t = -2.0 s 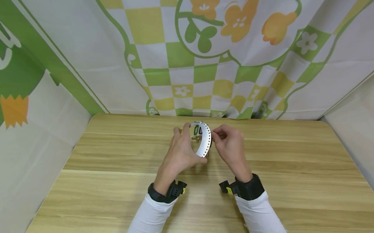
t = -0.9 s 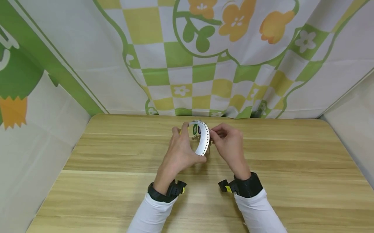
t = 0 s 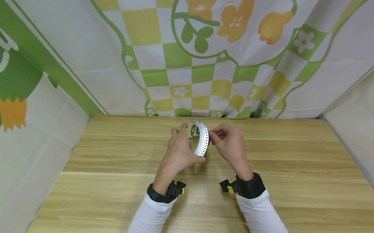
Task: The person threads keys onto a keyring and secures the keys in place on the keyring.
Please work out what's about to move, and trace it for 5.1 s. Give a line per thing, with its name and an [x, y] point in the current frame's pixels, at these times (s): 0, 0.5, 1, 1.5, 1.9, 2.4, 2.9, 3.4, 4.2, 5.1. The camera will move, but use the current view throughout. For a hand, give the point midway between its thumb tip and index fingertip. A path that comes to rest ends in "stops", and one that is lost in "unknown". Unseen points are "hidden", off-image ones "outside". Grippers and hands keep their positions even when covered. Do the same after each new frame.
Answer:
large perforated metal keyring with yellow handle and tagged keys: [195, 139] [195, 139] [195, 139] [194, 139] [194, 138] [194, 138] [192, 138] [196, 141] [203, 151] [203, 157]
key with black tag: [209, 142] [209, 141] [209, 140] [209, 139] [208, 139] [208, 140] [206, 138] [210, 141] [216, 159] [213, 173]
left hand: [191, 140] [191, 139] [191, 140] [191, 139] [190, 139] [190, 139] [189, 138] [191, 142] [195, 152] [193, 158]
right hand: [204, 133] [204, 132] [204, 133] [204, 131] [203, 130] [203, 130] [205, 130] [208, 130] [213, 132] [204, 142]

